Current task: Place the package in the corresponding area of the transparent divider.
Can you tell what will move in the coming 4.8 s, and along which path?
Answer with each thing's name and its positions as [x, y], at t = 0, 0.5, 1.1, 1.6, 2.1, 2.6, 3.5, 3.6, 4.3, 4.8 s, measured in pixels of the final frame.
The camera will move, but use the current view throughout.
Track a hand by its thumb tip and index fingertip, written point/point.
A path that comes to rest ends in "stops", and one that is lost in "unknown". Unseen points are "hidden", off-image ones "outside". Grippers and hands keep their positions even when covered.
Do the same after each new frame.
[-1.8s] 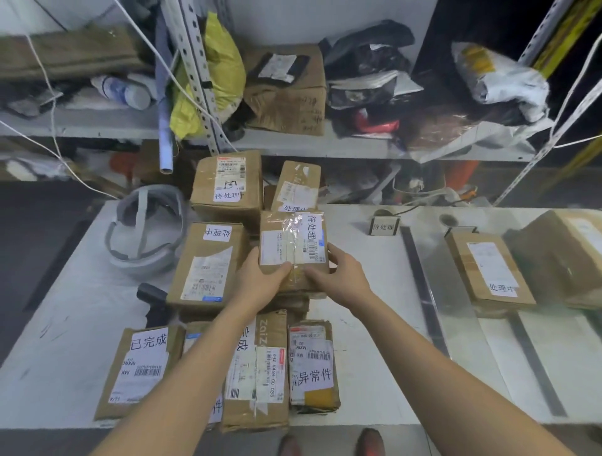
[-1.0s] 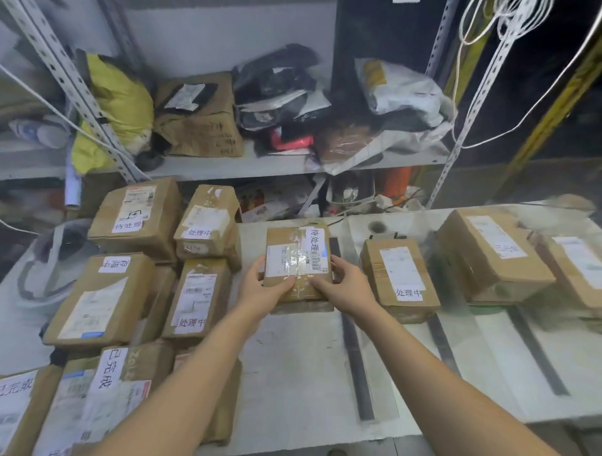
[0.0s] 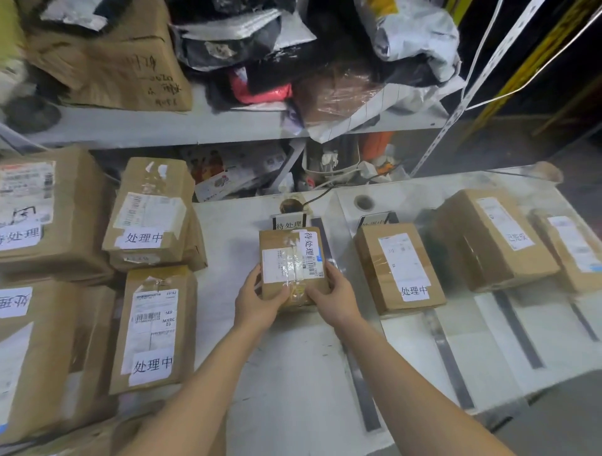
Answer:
flat box with blue-marked label, 处理中: [28, 357] [28, 357] [28, 357] [28, 357] [7, 353] outside [341, 392] [384, 379] [428, 261] [419, 259]
left hand: [289, 286]/[265, 259] [250, 295]/[230, 256] [39, 434]/outside outside outside outside outside/[326, 431] outside/[384, 407] [436, 284]/[412, 246] [433, 274]/[415, 248]
right hand: [309, 291]/[313, 266] [305, 295]/[315, 256] [207, 372]/[202, 308] [36, 398]/[34, 329] outside/[21, 342] outside/[4, 338] outside/[408, 392] outside/[449, 379] [457, 282]/[462, 254] [448, 275]/[444, 247]

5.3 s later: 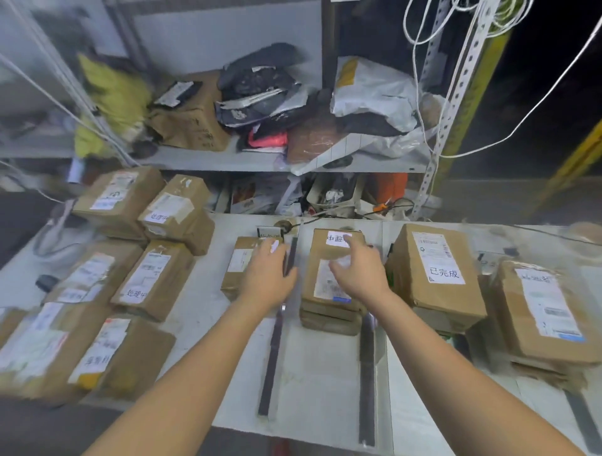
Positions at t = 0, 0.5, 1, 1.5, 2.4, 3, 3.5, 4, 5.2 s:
small box with torn top, labeled 处理中: [175, 207] [175, 207] [175, 207] [175, 207] [190, 197] [257, 196] [332, 242] [336, 254] [357, 258]
left hand: [296, 265]/[287, 247] [160, 244]/[152, 217] [80, 230]/[77, 212] [120, 209]/[116, 196] [161, 206]/[161, 186] [211, 208]/[214, 185] [308, 262]/[302, 230] [312, 274]/[310, 255] [27, 250]/[23, 216]
right hand: [331, 260]/[343, 236] [233, 240]/[235, 209] [153, 228]/[162, 199] [163, 213]/[175, 195] [167, 206]/[185, 194] [230, 209]/[249, 196] [332, 258]/[339, 241] [336, 270]/[352, 258] [84, 259]/[101, 235]

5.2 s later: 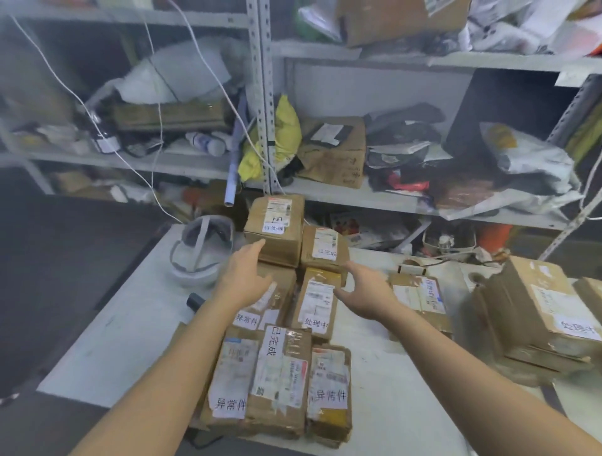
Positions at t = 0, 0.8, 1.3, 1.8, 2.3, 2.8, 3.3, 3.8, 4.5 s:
large box marked 151, labeled 待处理: [275, 227] [275, 227] [277, 222] [285, 215] [390, 241] [443, 272] [441, 280] stops
left hand: [270, 271]/[261, 236] [252, 233]/[245, 217] [258, 221]/[257, 214] [267, 218]/[268, 208] [379, 249]/[374, 241] [437, 284]/[421, 272] [435, 291]/[415, 275] [422, 285]/[398, 254] [317, 283]/[313, 250]
right hand: [334, 286]/[337, 262] [296, 241]/[307, 224] [283, 228]/[290, 226] [294, 226]/[300, 221] [416, 254]/[419, 248] [470, 288]/[477, 282] [465, 299]/[469, 294] [473, 299]/[485, 278] [387, 296]/[388, 277]

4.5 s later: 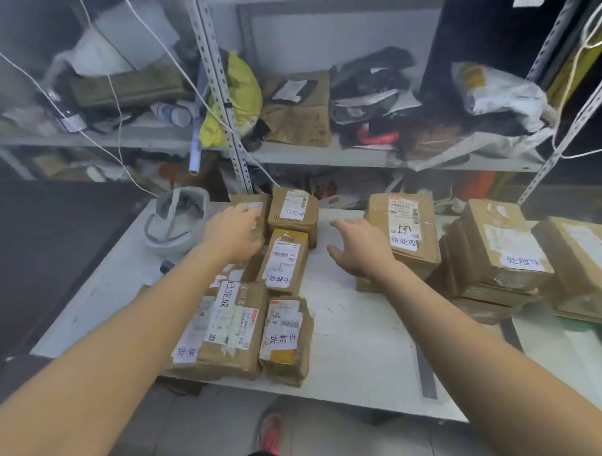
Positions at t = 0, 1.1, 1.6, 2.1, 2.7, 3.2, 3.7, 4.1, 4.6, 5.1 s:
yellow-taped box labeled 处理中: [283, 262] [287, 261] [297, 245] [344, 214] [517, 194] [536, 199] [525, 207] [517, 213] stops
left hand: [262, 236]/[259, 205] [274, 269]/[275, 248] [282, 254]/[280, 224] [332, 228]/[323, 190] [523, 215]/[509, 174] [543, 201]/[529, 176] [552, 207]/[530, 185] [528, 205]/[489, 180] [366, 238]/[348, 199] [221, 239]/[218, 214]
right hand: [328, 242]/[333, 226] [287, 267]/[292, 259] [297, 244]/[307, 230] [355, 229]/[368, 206] [559, 208]/[566, 182] [572, 196]/[573, 187] [581, 204]/[580, 193] [594, 192]/[591, 172] [432, 228]/[422, 201] [301, 244]/[299, 228]

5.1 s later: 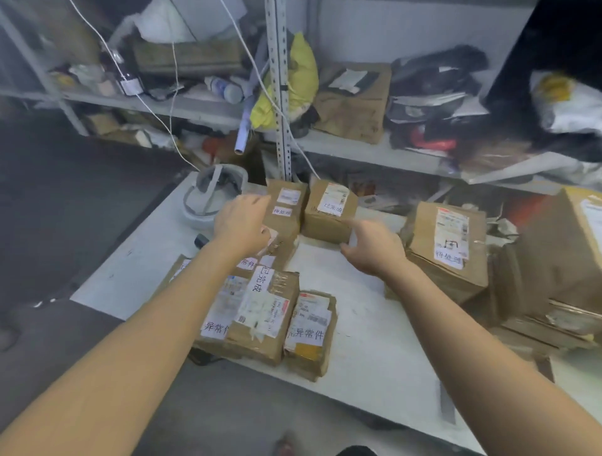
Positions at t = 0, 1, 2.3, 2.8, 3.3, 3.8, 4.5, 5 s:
worn box labeled 异常件: [271, 249] [262, 249] [378, 204] outside outside outside outside outside
left hand: [265, 225]/[266, 199] [243, 247]/[245, 229] [350, 211]/[345, 172] outside outside outside outside outside
right hand: [344, 243]/[344, 226] [267, 247]/[289, 236] [392, 238]/[422, 206] outside outside outside outside outside

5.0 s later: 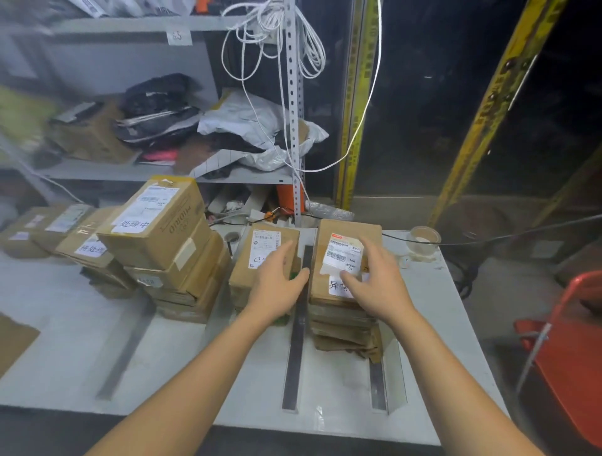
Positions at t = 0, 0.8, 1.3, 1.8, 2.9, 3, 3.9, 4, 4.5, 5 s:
squarish box with handwriting, labeled 已完成: [66, 226] [66, 226] [66, 226] [66, 226] [62, 221] [55, 217] outside outside [55, 185] [228, 209]
left hand: [307, 266]/[289, 237] outside outside outside [42, 229]/[48, 220] [35, 225]/[41, 216] outside outside [2, 189]/[36, 156] [201, 209]/[209, 188]
right hand: [342, 271]/[358, 235] [81, 287]/[86, 246] outside [7, 245]/[19, 221] [55, 228]/[71, 218] [48, 223]/[66, 212] outside outside [42, 194]/[76, 174] [227, 212]/[254, 203]

